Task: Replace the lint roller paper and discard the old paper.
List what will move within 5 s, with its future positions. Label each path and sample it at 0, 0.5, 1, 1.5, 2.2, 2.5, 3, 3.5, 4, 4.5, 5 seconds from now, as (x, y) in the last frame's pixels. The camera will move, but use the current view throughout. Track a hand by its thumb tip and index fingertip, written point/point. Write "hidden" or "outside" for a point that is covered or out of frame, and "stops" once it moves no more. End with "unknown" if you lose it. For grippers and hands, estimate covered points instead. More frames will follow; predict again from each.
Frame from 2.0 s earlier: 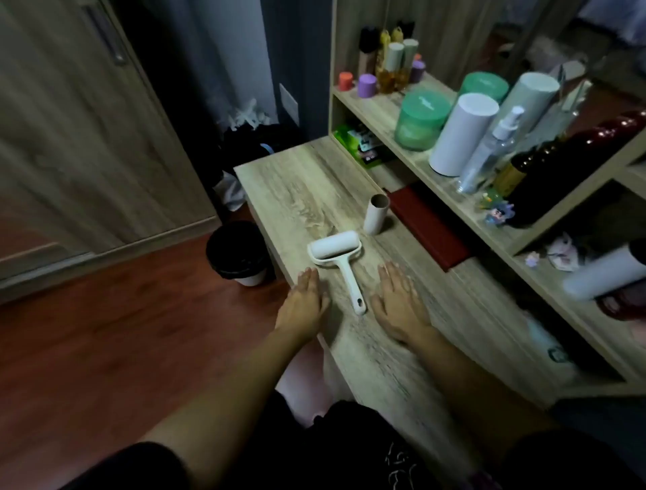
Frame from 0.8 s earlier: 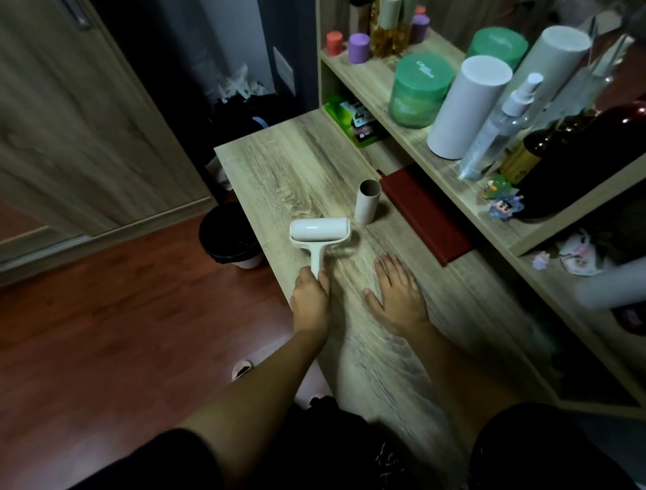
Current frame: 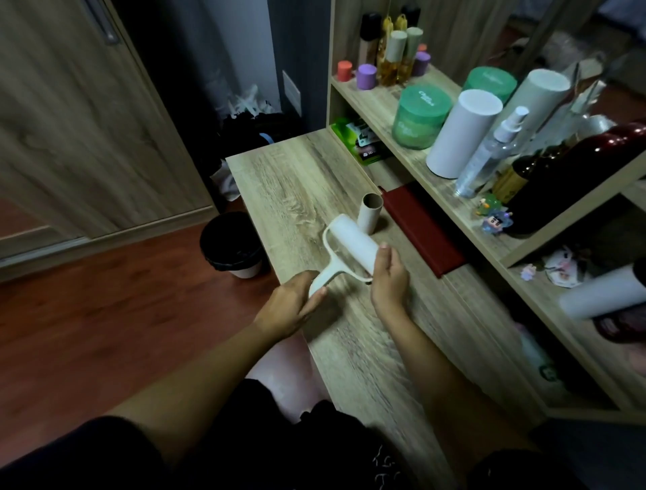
white lint roller handle: (334, 268) (353, 287) (362, 293) (367, 305) (364, 313) (367, 318) (366, 319) (373, 314) (379, 303) (385, 305) (374, 316)
white lint paper roll: (356, 241) (365, 250) (370, 252) (368, 266) (367, 274) (365, 279) (362, 278) (363, 275) (356, 269) (339, 268) (329, 267)
left hand: (324, 287)/(318, 275) (344, 250)/(343, 227) (354, 260)/(340, 237) (356, 280)/(336, 258) (352, 280)/(346, 249) (352, 282)/(342, 256) (348, 275)/(336, 261) (348, 273)/(330, 255) (344, 274)/(324, 264) (321, 272)/(324, 271) (314, 269)/(318, 269)
right hand: (383, 246)/(373, 248) (400, 243)/(390, 260) (403, 245)/(387, 249) (401, 253)/(388, 263) (395, 264)/(383, 271) (390, 268)/(380, 277) (389, 271)/(378, 279) (395, 262)/(387, 264) (393, 260)/(381, 247) (395, 262)/(385, 257) (392, 283)/(394, 290)

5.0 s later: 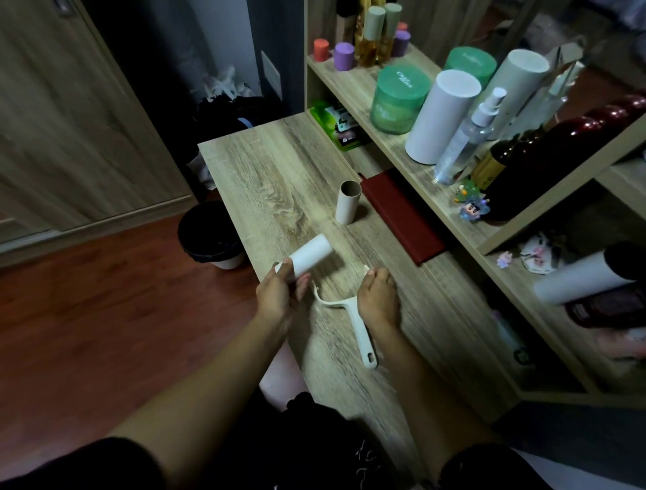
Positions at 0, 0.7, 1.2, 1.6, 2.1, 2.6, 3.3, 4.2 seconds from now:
white lint paper roll: (305, 258) (317, 255) (305, 257) (302, 257) (324, 259) (344, 260) (358, 241) (278, 216)
left hand: (290, 261)/(294, 260) (301, 253)/(293, 244) (289, 253)/(280, 247) (285, 251)/(274, 245) (308, 251)/(302, 242) (314, 244)/(319, 243) (324, 256)/(315, 243) (201, 210)/(199, 205)
right hand: (371, 272)/(373, 279) (349, 242)/(343, 232) (354, 238)/(358, 234) (352, 238)/(356, 236) (344, 246)/(343, 240) (352, 250)/(358, 250) (358, 243)/(367, 239) (257, 212)/(263, 207)

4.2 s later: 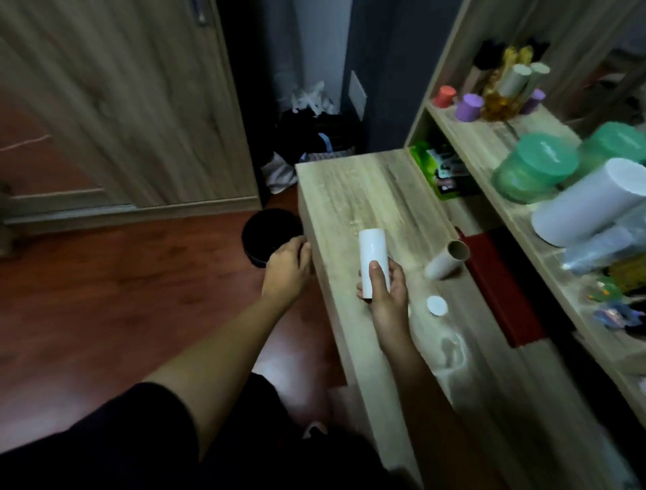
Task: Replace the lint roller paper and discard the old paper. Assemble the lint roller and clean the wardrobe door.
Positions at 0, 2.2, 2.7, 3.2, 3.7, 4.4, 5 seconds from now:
white lint paper roll: (374, 262) (281, 257) stops
round white end cap: hidden hidden hidden (334, 227) (406, 309) (403, 295) (432, 272)
left hand: (307, 244)/(302, 236) (221, 183)/(221, 189) (227, 119)/(229, 127) (343, 219)/(340, 212) (402, 300)/(398, 288) (410, 303)/(401, 282) (440, 284)/(427, 256)
right hand: (371, 264)/(374, 258) (244, 187)/(259, 183) (256, 128)/(278, 121) (388, 251)/(407, 226) (445, 281)/(473, 262) (443, 261)/(462, 247) (458, 258)/(454, 252)

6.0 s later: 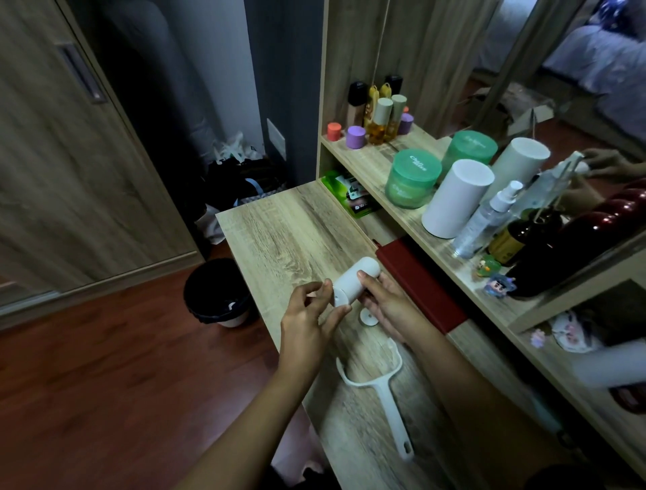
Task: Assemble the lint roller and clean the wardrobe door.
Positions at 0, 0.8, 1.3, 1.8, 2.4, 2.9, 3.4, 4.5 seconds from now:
white lint roller handle: (382, 385) (382, 385) (382, 385) (382, 385) (382, 385) (382, 385) (381, 387) (394, 330)
white lint paper roll: (355, 281) (340, 278) (321, 272) (331, 278) (333, 276) (333, 274) (349, 295) (345, 318)
round white end cap: (368, 317) (367, 319) (369, 276) (365, 282) (360, 276) (355, 273) (362, 293) (350, 350)
round white end cap: (339, 297) (325, 293) (289, 271) (300, 274) (305, 275) hidden hidden hidden
left hand: (344, 307)/(328, 282) (333, 300)/(315, 277) (285, 271)/(298, 280) (296, 273)/(310, 287) (317, 265)/(315, 272) (318, 264)/(320, 271) (335, 286)/(337, 295) (340, 303)/(341, 294)
right hand: (358, 272)/(354, 266) (364, 325)/(362, 306) (364, 293)/(370, 264) (360, 298)/(365, 265) (354, 285)/(361, 271) (347, 283)/(355, 264) (382, 364)/(411, 367) (390, 300)/(381, 308)

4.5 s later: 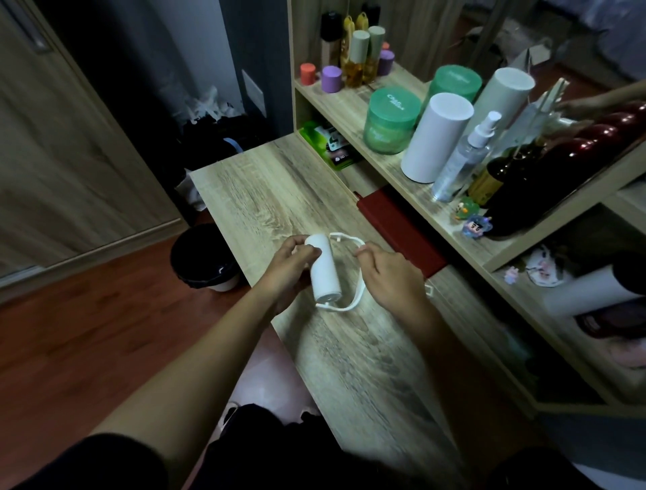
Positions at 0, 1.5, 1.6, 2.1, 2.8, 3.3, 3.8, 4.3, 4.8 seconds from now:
white lint roller handle: (370, 275) (355, 265) (357, 261) (345, 268) (346, 272) (363, 253) (345, 245) (130, 185) outside
white lint paper roll: (323, 268) (318, 249) (318, 246) (318, 241) (322, 240) (349, 215) (333, 210) (141, 159) (10, 97)
left hand: (317, 252)/(318, 244) (337, 273)/(323, 222) (337, 268)/(316, 223) (333, 252)/(318, 218) (331, 252)/(320, 211) (332, 257)/(334, 234) (304, 234)/(300, 207) (93, 188)/(105, 166) outside
right hand: (366, 245)/(358, 255) (352, 230)/(352, 242) (352, 228)/(345, 241) (365, 261)/(357, 281) (364, 265)/(347, 291) (363, 262)/(353, 268) (345, 252)/(335, 260) (156, 198)/(170, 213) (28, 132)/(48, 146)

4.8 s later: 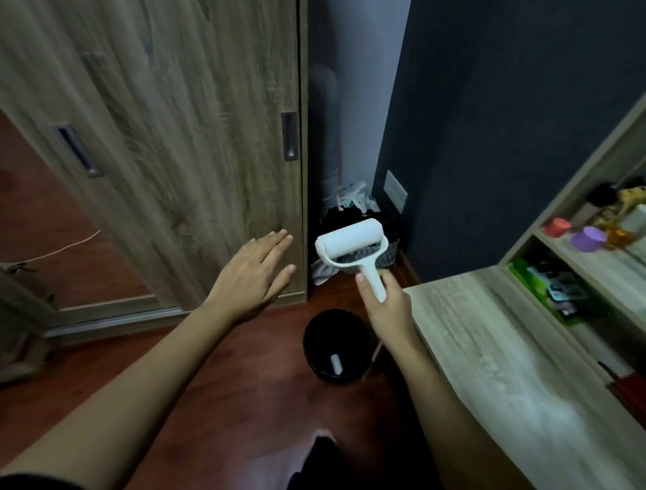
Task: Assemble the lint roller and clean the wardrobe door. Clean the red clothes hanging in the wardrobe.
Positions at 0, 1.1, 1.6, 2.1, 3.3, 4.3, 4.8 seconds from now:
white lint roller handle: (367, 266) (332, 129) (304, 119) (230, 101) (167, 87) (189, 44) (128, 22)
white lint paper roll: (351, 238) (324, 110) (298, 98) (220, 77) (150, 65) (175, 21) outside
wooden sliding wardrobe door: (192, 162) (213, 96) (187, 96) (81, 89) outside outside outside
red polo shirt on a hanger: hidden hidden hidden (166, 78) (166, 78) (129, 21) outside
left hand: (293, 259)/(285, 236) (282, 151)/(276, 155) (263, 156)/(264, 155) (179, 154)/(174, 160) (71, 162)/(78, 156) (121, 29)/(121, 36) outside
right hand: (360, 272)/(362, 283) (327, 132)/(327, 139) (296, 122)/(298, 132) (224, 104)/(231, 116) (161, 93)/(170, 103) (184, 50)/(190, 61) (124, 26)/(127, 31)

